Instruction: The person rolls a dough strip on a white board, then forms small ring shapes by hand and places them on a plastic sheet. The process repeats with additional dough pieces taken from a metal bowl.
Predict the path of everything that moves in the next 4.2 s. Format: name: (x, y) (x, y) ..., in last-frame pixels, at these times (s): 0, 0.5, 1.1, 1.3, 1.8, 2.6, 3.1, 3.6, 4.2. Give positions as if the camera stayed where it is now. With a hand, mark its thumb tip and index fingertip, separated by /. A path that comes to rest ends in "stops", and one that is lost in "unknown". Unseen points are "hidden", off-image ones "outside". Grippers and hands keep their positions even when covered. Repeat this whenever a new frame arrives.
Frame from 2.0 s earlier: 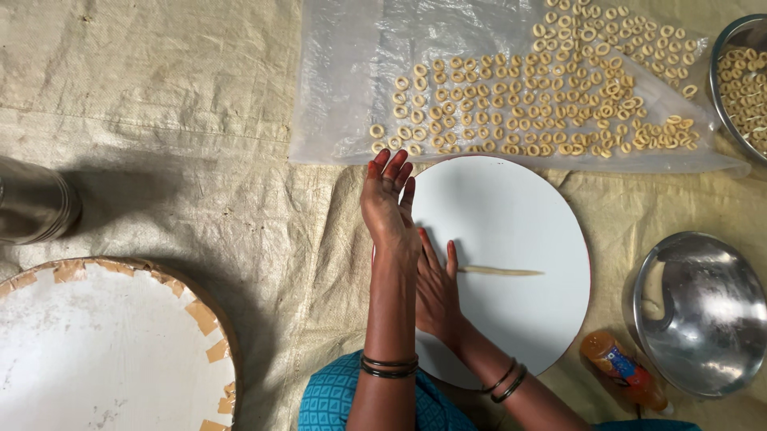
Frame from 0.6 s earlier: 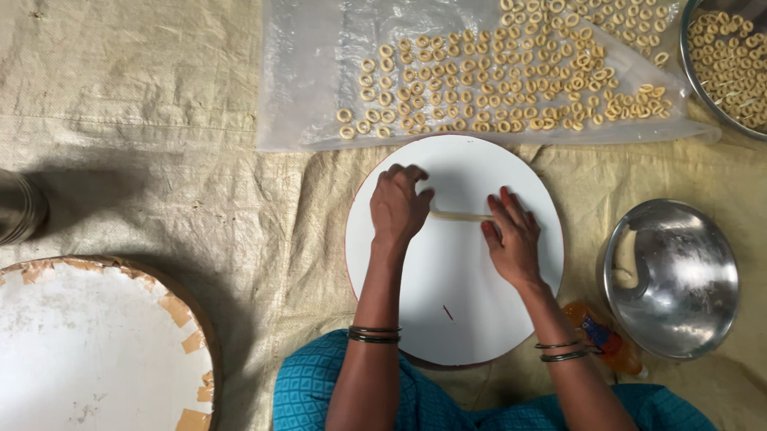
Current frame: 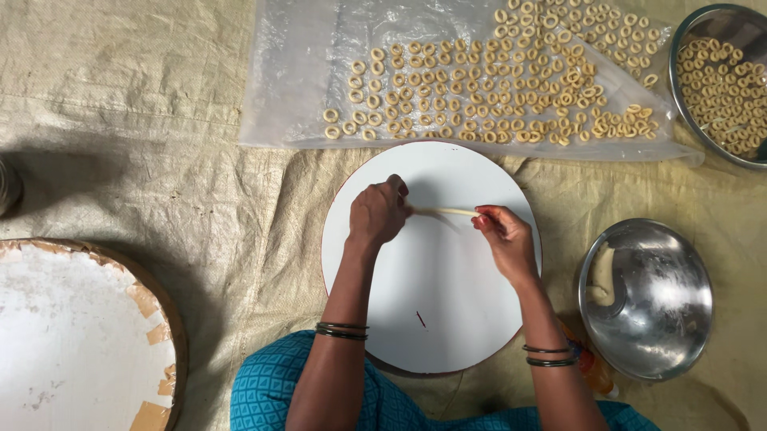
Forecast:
pale dough strip: (442, 211) (447, 205) (461, 210) (465, 211) (469, 213) (461, 208) (454, 207) (457, 211) (451, 208)
left hand: (409, 210)/(402, 196) (407, 201)/(405, 186) (416, 209)/(435, 180) (420, 213)/(443, 192) (438, 205)/(439, 198) (407, 194)/(407, 189) (376, 162)/(369, 153) (358, 146)/(358, 139) (359, 145)/(364, 138)
right hand: (477, 219)/(475, 212) (490, 213)/(485, 208) (507, 217)/(503, 212) (502, 227)/(501, 219) (505, 231)/(506, 222) (511, 221)/(512, 214) (507, 217)/(510, 202) (408, 159)/(421, 126) (406, 151)/(421, 119)

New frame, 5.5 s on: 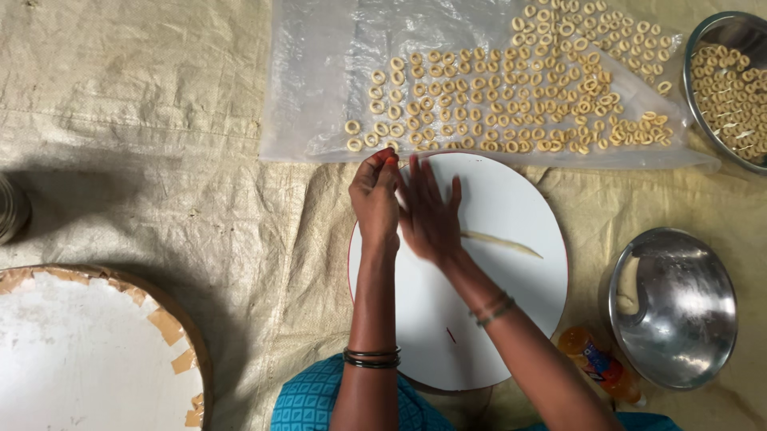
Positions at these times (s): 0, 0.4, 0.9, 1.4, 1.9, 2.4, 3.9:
pale dough strip: (477, 236) (474, 221) (475, 234) (475, 250) (476, 227) (475, 245) (474, 261)
right hand: (398, 209)/(403, 171) (442, 168)/(450, 134) (433, 200)/(443, 162) (430, 239)/(435, 201) (477, 179)/(486, 145) (477, 228)/(485, 194) (499, 260)/(506, 224)

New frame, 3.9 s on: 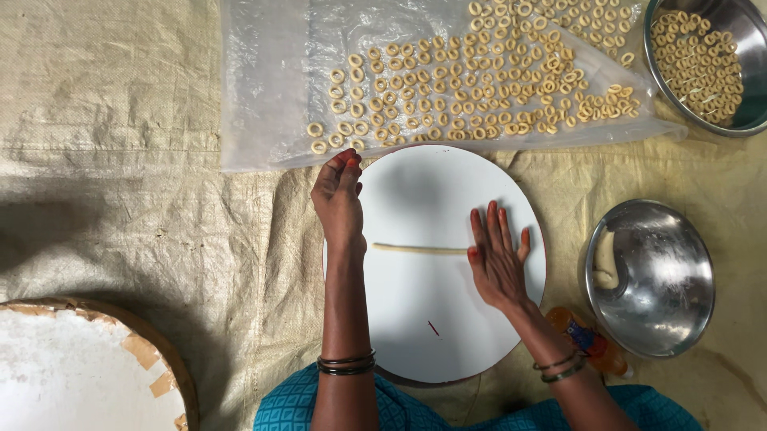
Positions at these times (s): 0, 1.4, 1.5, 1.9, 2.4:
pale dough strip: (447, 250) (448, 215) (449, 215) (450, 239) (446, 215)
right hand: (471, 247)/(476, 210) (497, 154)/(510, 123) (469, 154)/(481, 119) (439, 223)/(444, 185) (438, 167)/(447, 134)

